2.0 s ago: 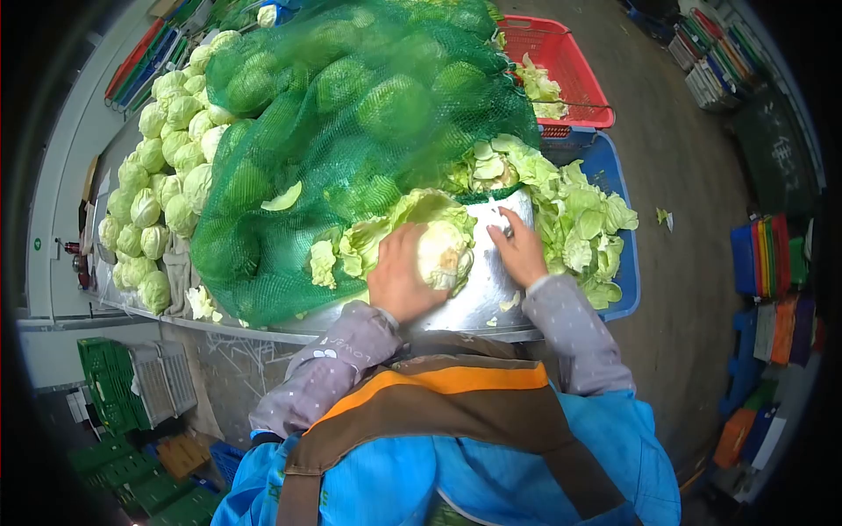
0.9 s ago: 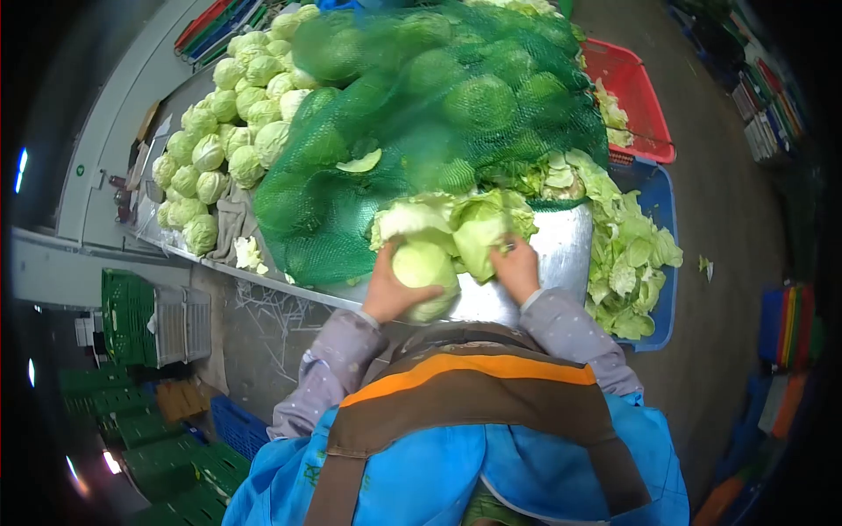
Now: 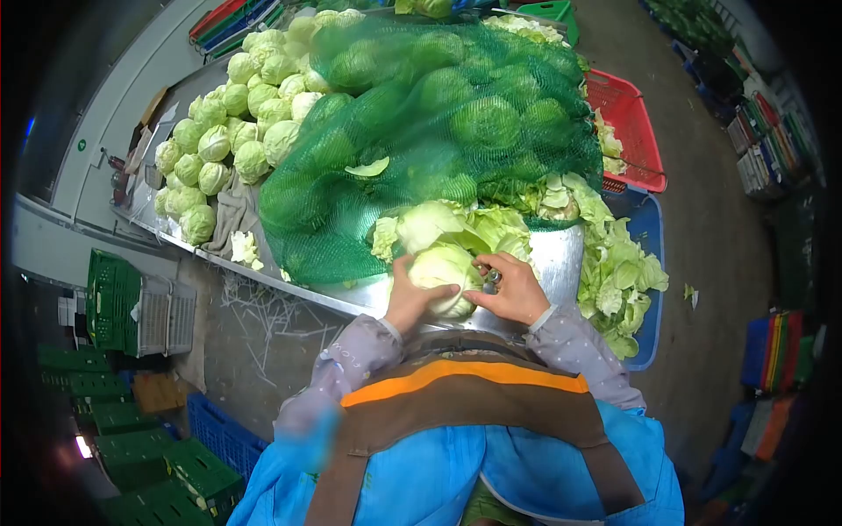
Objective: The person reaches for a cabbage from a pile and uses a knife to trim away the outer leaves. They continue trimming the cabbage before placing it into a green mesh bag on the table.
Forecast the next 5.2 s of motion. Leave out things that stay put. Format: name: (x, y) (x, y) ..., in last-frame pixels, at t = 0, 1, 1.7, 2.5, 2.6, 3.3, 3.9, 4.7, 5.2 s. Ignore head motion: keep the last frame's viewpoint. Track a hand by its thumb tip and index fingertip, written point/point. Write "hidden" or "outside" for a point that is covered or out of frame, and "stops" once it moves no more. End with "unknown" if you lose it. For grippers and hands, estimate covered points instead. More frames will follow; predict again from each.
pale green cabbage: (445, 280) (425, 267) (406, 284) (477, 260) (491, 260) (490, 258) (447, 278) (462, 279) (448, 257)
curved knife: (489, 275) (489, 250) (461, 213) (514, 254) (508, 259) (512, 228) (550, 216) (524, 222) (511, 252)
bunch of loose cabbage leaves: (463, 229) (463, 229) (463, 229) (463, 229) (463, 229) (463, 229) (489, 233) (497, 213) (497, 213)
left hand: (455, 290)/(414, 260) (439, 299)/(393, 244) (377, 298)/(378, 237) (496, 293)/(467, 231) (501, 290)/(476, 233) (500, 283)/(479, 228) (458, 306)/(434, 248) (458, 311)/(442, 219) (429, 244)/(449, 245)
right hand: (473, 286)/(478, 270) (474, 273)/(482, 275) (457, 294)/(438, 230) (524, 274)/(533, 243) (525, 276)/(534, 243) (518, 247)/(525, 233) (543, 236)/(552, 227) (535, 237)/(542, 226) (498, 292)/(508, 277)

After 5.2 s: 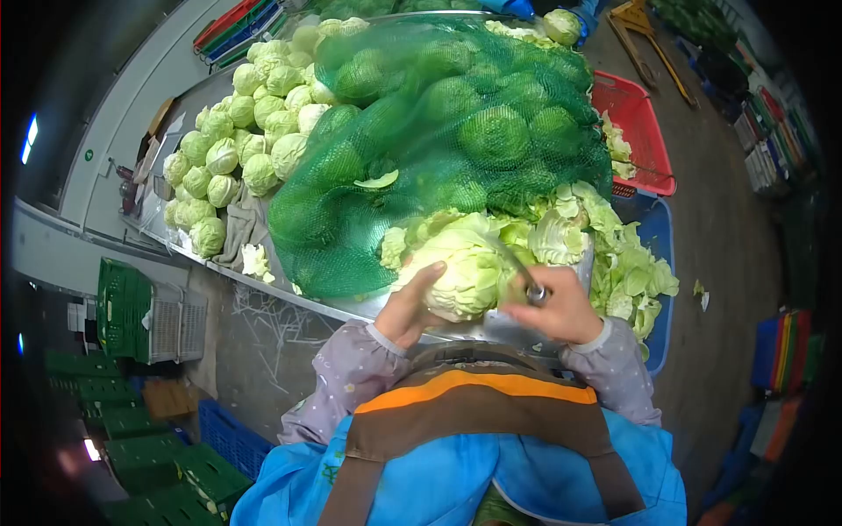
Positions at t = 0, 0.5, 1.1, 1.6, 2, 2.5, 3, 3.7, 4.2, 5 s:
pale green cabbage: (458, 274) (448, 261) (437, 256) (415, 237) (480, 247) (453, 332) (458, 338) (315, 254) (246, 148) (266, 94)
curved knife: (520, 271) (527, 271) (515, 267) (521, 251) (541, 206) (532, 294) (500, 324) (505, 278) (426, 283) hidden
bunch of loose cabbage leaves: (497, 237) (497, 237) (497, 237) (482, 276) (473, 251) (473, 251) (473, 251) (473, 251) (473, 251) (493, 246)
left hand: (438, 263)/(458, 261) (429, 271)/(430, 235) (449, 278)/(400, 211) (394, 243)/(392, 211) (436, 279)/(478, 280) (456, 378)/(430, 287) (464, 381)/(426, 291) (250, 261)/(289, 238) (207, 143)/(226, 149) (335, 229)/(342, 200)
right hand: (507, 311)/(517, 295) (499, 289)/(498, 250) (485, 282)/(497, 245) (502, 309)/(509, 293) (518, 267)/(507, 218) (524, 294)/(522, 277) (530, 317)/(526, 309) (513, 302)/(506, 302) (429, 296)/(424, 291) (474, 276)/(454, 254)

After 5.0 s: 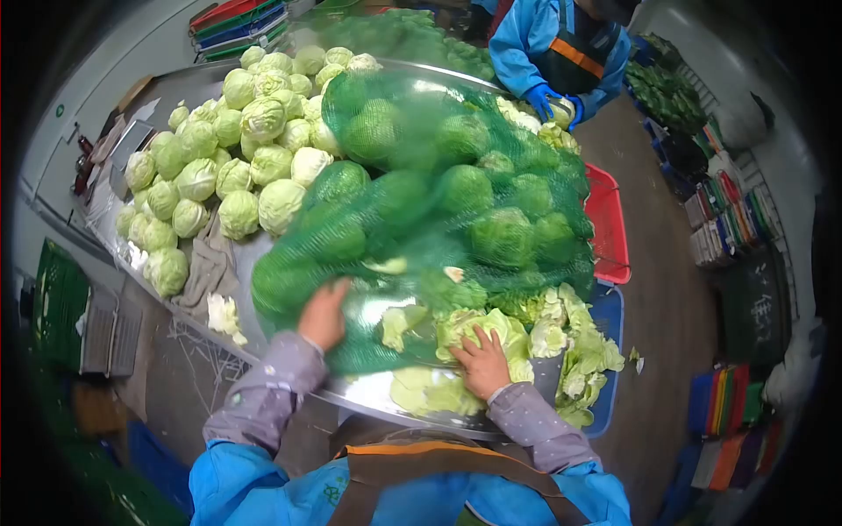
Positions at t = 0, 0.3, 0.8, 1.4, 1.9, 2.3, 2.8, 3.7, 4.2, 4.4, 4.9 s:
green cabbage: hidden hidden hidden (507, 313) (511, 371) (501, 378) (491, 378) (475, 386) (492, 387) (496, 388) (471, 390)
curved knife: hidden hidden (546, 277) (595, 315) (576, 354) (545, 365) (512, 389) (497, 357) (510, 378) (517, 347) (556, 338)
bunch of loose cabbage leaves: (487, 342) (588, 345) (589, 359) stops
left hand: (334, 310)/(348, 282) (361, 294)/(373, 275) (512, 196)/(524, 145) (463, 272)/(463, 267) (474, 366)/(448, 336) (487, 409)/(499, 360) (492, 407)/(467, 358) (477, 420)/(448, 367) (504, 391)/(469, 350) (503, 399)/(471, 348) (469, 392)/(424, 376)
right hand: (467, 367)/(451, 346) (577, 376)/(573, 358) (529, 297)/(527, 286) (572, 329)/(571, 319) (542, 387)/(560, 353) (516, 404)/(510, 384) (523, 409)/(523, 399) (497, 382)/(486, 376) (525, 391)/(526, 367) (515, 369)/(515, 355) (541, 346)/(550, 333)

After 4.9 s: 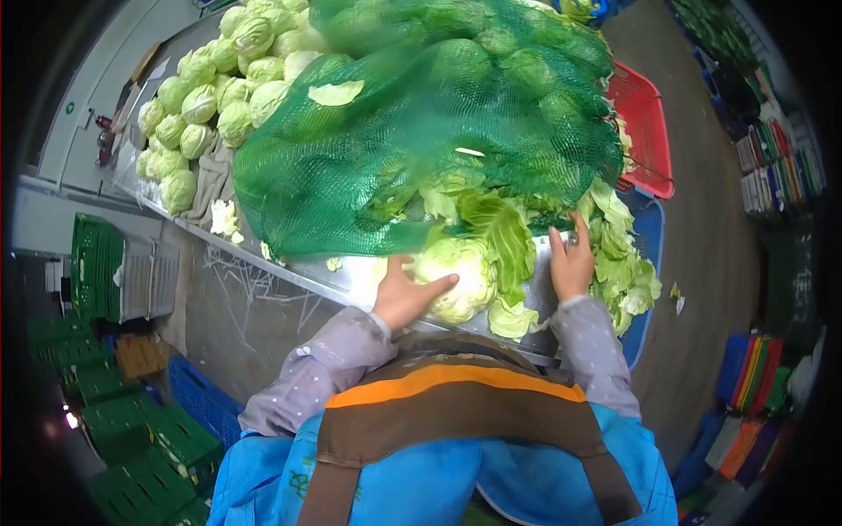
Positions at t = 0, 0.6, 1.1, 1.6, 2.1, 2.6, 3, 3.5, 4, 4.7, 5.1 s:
green cabbage: (454, 279) (469, 282) (464, 281) (464, 282) (465, 274) (478, 268) (474, 265) (475, 271) (477, 272) (478, 245) (483, 260)
curved knife: (570, 229) (491, 270) (512, 275) (520, 224) (506, 238) (501, 218) (509, 239) (501, 220) (509, 215) (533, 223) (497, 250)
bunch of loose cabbage leaves: (503, 243) (503, 243) (503, 243) (471, 241) (415, 267) (415, 267) (415, 267) (415, 267) (415, 267) (450, 292) (488, 292)
left hand: (451, 281)/(406, 261) (482, 298)/(434, 247) (476, 290)/(431, 251) (473, 294)/(425, 262) (442, 282)/(419, 280) (485, 309)/(454, 237) (494, 298)/(447, 234) (487, 304)/(453, 240) (501, 289)/(462, 234) (413, 292)/(409, 281) (502, 280)/(459, 216)
right hand: (550, 236)/(562, 221) (508, 298)/(517, 261) (501, 272)/(503, 258) (512, 241)/(521, 231) (475, 296)/(502, 243) (499, 261)/(511, 218) (511, 260)/(509, 250) (507, 251)/(511, 241) (510, 245)/(520, 236) (497, 273)/(513, 225) (515, 274)/(526, 237)

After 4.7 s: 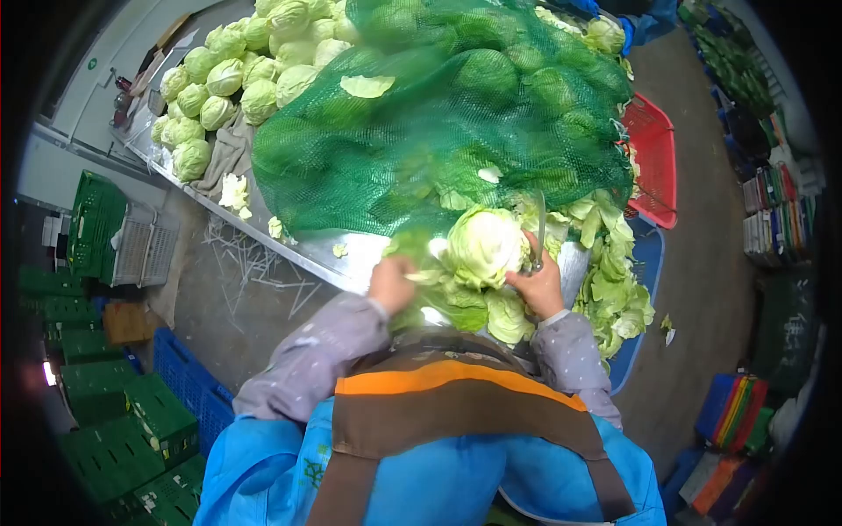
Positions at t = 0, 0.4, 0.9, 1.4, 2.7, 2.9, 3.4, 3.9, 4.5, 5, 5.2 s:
green cabbage: (485, 247) (489, 262) (484, 259) (482, 259) (472, 235) (469, 236) (454, 243) (461, 260) (430, 264) (429, 267) (422, 267)
curved knife: (541, 233) (505, 253) (495, 247) (509, 204) (481, 241) (498, 232) (513, 227) (485, 242) (459, 233) (454, 225) (468, 216)
bunch of loose cabbage leaves: (454, 289) (492, 291) stops
left hand: (417, 286)/(414, 274) (506, 283)/(470, 217) (501, 279)/(472, 216) (490, 291)/(463, 227) (489, 269)/(458, 200) (488, 268)/(455, 200) (458, 270)/(441, 204) (474, 283)/(447, 217) (450, 285)/(414, 223) (447, 295)/(419, 239) (433, 289)/(401, 241)
right hand: (501, 277)/(521, 233) (519, 277)/(533, 244) (514, 260)/(522, 244) (514, 245)/(521, 236) (495, 266)/(511, 238) (503, 238)/(509, 223) (504, 243)/(511, 232) (464, 270)/(479, 236) (444, 248)/(457, 223) (440, 242)/(452, 226) (475, 248)/(485, 242)

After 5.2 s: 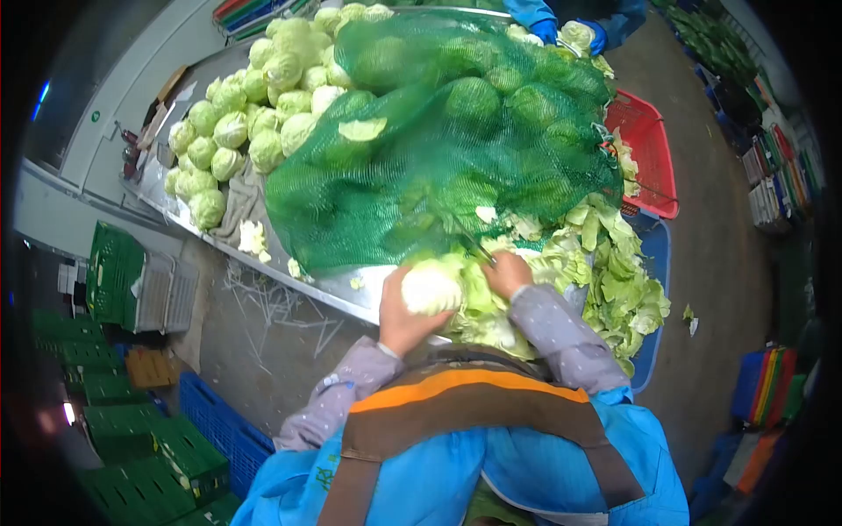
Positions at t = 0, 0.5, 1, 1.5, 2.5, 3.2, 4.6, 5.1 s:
green cabbage: (432, 288) (407, 273) (418, 278) (409, 276) (498, 263) (256, 136) (302, 65) (302, 65)
curved knife: (471, 238) (478, 279) (471, 214) (530, 219) hidden (418, 167) (599, 285) (570, 230)
green mesh bag of cabbages: (447, 138) (447, 138) (447, 138) (447, 138) (447, 138) (447, 138) (437, 126) (421, 134)
bunch of loose cabbage leaves: (500, 302) (500, 302) (500, 302) (500, 302) (500, 302) (500, 302) (563, 282) (612, 276)
left hand: (444, 308)/(409, 267) (413, 287)/(380, 254) (426, 288)/(386, 255) (372, 274)/(384, 252) (408, 264)/(418, 258) (221, 129)/(248, 117) (285, 190)/(299, 195) (470, 272)/(453, 247)
right hand: (482, 267)/(491, 260) (441, 301)/(455, 259) (460, 271)/(463, 260) (505, 244)/(510, 205) (517, 243)/(470, 250) (395, 218)/(395, 215) (595, 290)/(596, 278) (528, 268)/(547, 241)

